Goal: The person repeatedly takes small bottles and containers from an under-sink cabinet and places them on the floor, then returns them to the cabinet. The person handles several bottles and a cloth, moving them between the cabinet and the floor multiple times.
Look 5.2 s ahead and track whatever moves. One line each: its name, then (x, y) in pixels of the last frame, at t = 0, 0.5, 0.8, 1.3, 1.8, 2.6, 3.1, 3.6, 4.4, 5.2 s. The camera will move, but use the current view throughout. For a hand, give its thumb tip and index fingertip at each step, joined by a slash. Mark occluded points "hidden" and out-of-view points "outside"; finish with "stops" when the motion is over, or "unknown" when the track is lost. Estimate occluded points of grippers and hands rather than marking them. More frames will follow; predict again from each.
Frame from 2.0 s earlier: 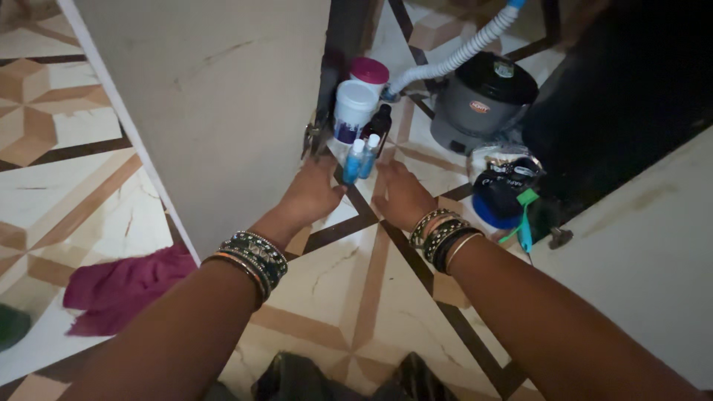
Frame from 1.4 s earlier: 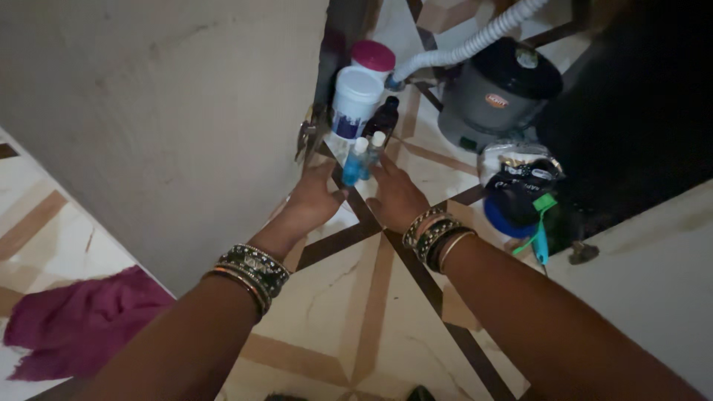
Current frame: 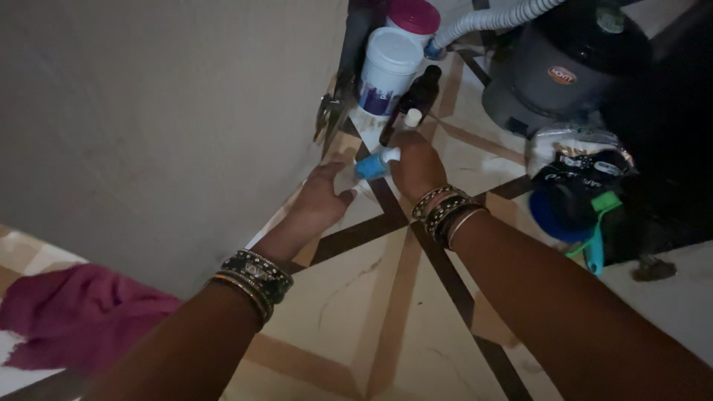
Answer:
small blue bottle with white cap: (375, 165) (369, 171) (344, 169) (90, 198) outside outside outside outside (9, 251) (9, 251)
left hand: (353, 193)/(340, 164) (364, 198)/(362, 153) (348, 210)/(343, 143) unknown
right hand: (394, 161)/(392, 140) (378, 162)/(386, 138) (340, 177)/(349, 143) unknown

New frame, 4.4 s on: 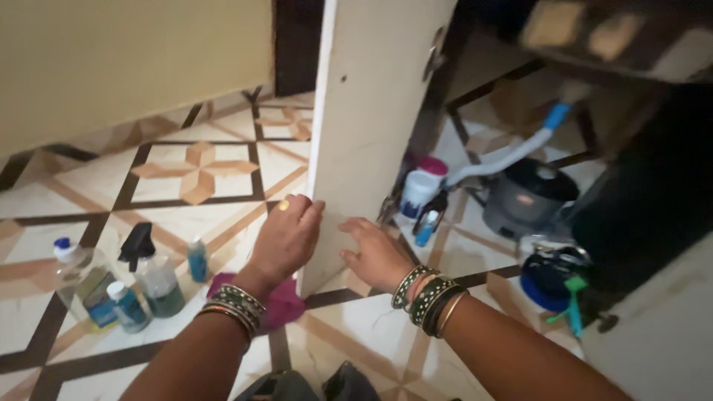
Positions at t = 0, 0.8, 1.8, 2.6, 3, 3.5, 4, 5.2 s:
small blue bottle with white cap: (427, 228) (427, 228) (427, 228) (427, 228) (434, 221) (426, 235) (435, 207) (262, 223)
left hand: (316, 220)/(323, 202) (404, 210)/(415, 178) (418, 246)/(423, 219) (423, 236)/(427, 218) (417, 234)/(424, 218) (415, 236)/(423, 224) (431, 220)/(435, 191) (264, 215)/(257, 191)
right hand: (343, 254)/(342, 226) (438, 225)/(439, 196) (459, 258)/(461, 232) (442, 228)/(441, 202) (445, 224)/(439, 207) (432, 230)/(433, 220) (433, 209)/(438, 185) (290, 253)/(290, 216)

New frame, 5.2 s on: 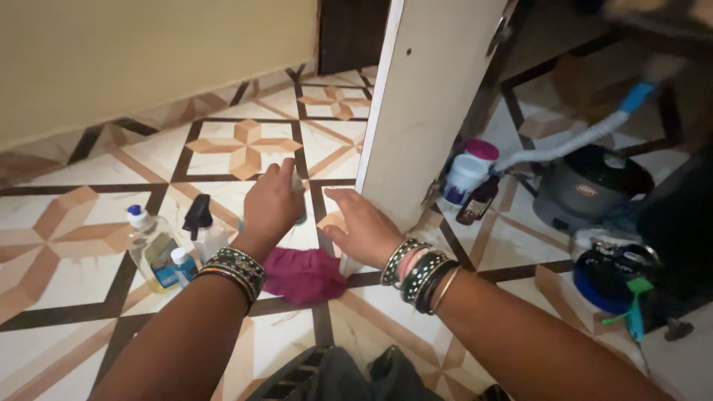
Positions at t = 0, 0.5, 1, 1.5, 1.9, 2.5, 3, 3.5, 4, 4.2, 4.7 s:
small blue bottle with white cap: (297, 198) (278, 218) (276, 234) (278, 231) stops
left hand: (300, 190)/(293, 163) (277, 211)/(281, 198) (276, 225)/(278, 215) (282, 224)/(284, 211) (345, 228)/(347, 219) (466, 207)/(491, 178) (504, 206)/(511, 182) (486, 219)/(487, 196) (472, 219)/(472, 197) (468, 217)/(466, 198) (460, 215)/(459, 196)
right hand: (326, 230)/(327, 191) (314, 243)/(315, 208) (315, 253)/(313, 222) (325, 254)/(324, 224) (363, 241)/(362, 210) (492, 222)/(499, 186) (545, 227)/(555, 196) (526, 241)/(533, 214) (504, 231)/(509, 203) (496, 225)/(499, 196) (490, 205)/(485, 179)

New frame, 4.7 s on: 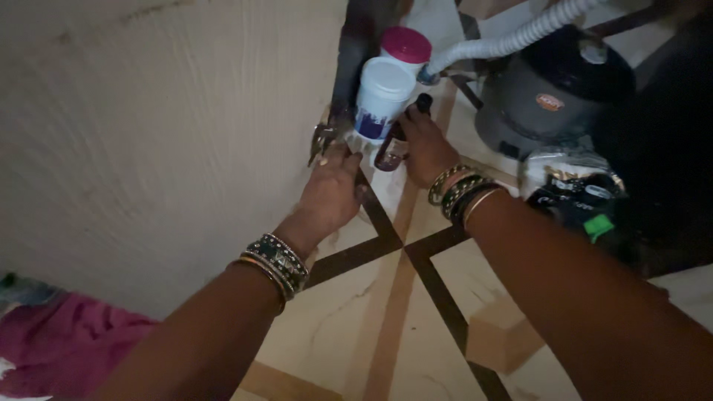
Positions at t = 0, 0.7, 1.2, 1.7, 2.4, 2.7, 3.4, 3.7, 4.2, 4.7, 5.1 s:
brown bottle with black cap: (394, 148) (390, 147) (378, 174) (353, 166) (186, 251) outside outside outside outside outside outside
left hand: (363, 190)/(358, 155) (356, 194)/(353, 161) (353, 199)/(352, 164) (348, 200)/(341, 163) (121, 320)/(95, 215) outside outside outside outside outside outside
right hand: (413, 157)/(403, 113) (404, 144)/(401, 113) (389, 170)/(393, 151) (350, 179)/(363, 127) (88, 376)/(119, 239) outside outside outside outside (1, 362)/outside (15, 365)/outside

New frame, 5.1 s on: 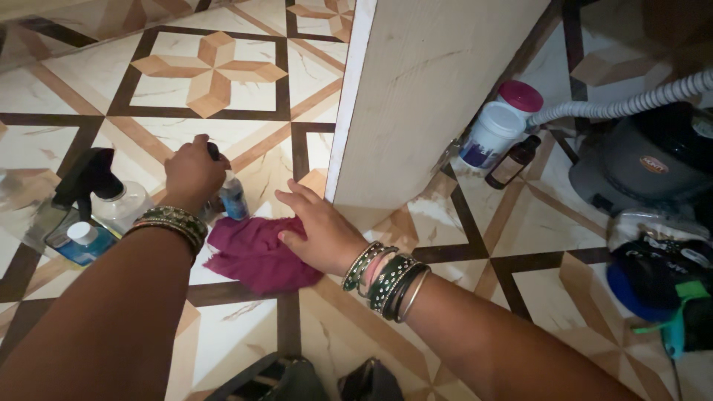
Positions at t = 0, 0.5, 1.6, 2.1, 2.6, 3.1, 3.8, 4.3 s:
brown bottle with black cap: (215, 169) hidden (236, 169) stops
left hand: (224, 161)/(206, 140) (238, 152)/(219, 121) (582, 214)/(651, 162) (534, 215)/(559, 171) (515, 204)/(541, 174) (500, 186)/(519, 162) (481, 177)/(497, 158) (483, 177)/(499, 156)
right hand: (283, 237)/(280, 193) (305, 242)/(307, 195) (571, 247)/(586, 180) (576, 249)/(589, 207) (555, 220)/(572, 186) (532, 200)/(544, 167) (516, 173)/(525, 138) (517, 159)/(515, 154)

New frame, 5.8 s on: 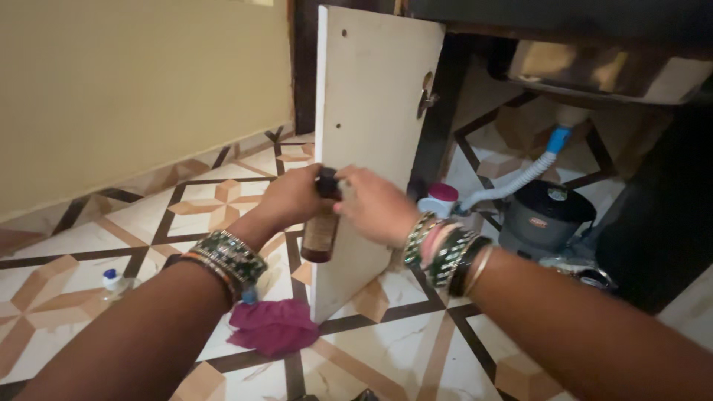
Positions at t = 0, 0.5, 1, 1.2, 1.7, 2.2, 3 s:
brown bottle with black cap: (322, 219) (253, 225) (272, 246) (272, 255) (273, 272) (276, 272) (286, 272)
left hand: (340, 210)/(324, 187) (263, 209)/(240, 187) (276, 236)/(267, 224) (276, 254)/(271, 236) (270, 263)/(270, 252) (286, 259)/(286, 237) (446, 231)/(467, 205)
right hand: (337, 206)/(340, 176) (279, 263)/(277, 231) (294, 275)/(291, 252) (293, 274)/(289, 253) (296, 274)/(290, 251) (321, 275)/(315, 255) (493, 244)/(489, 215)

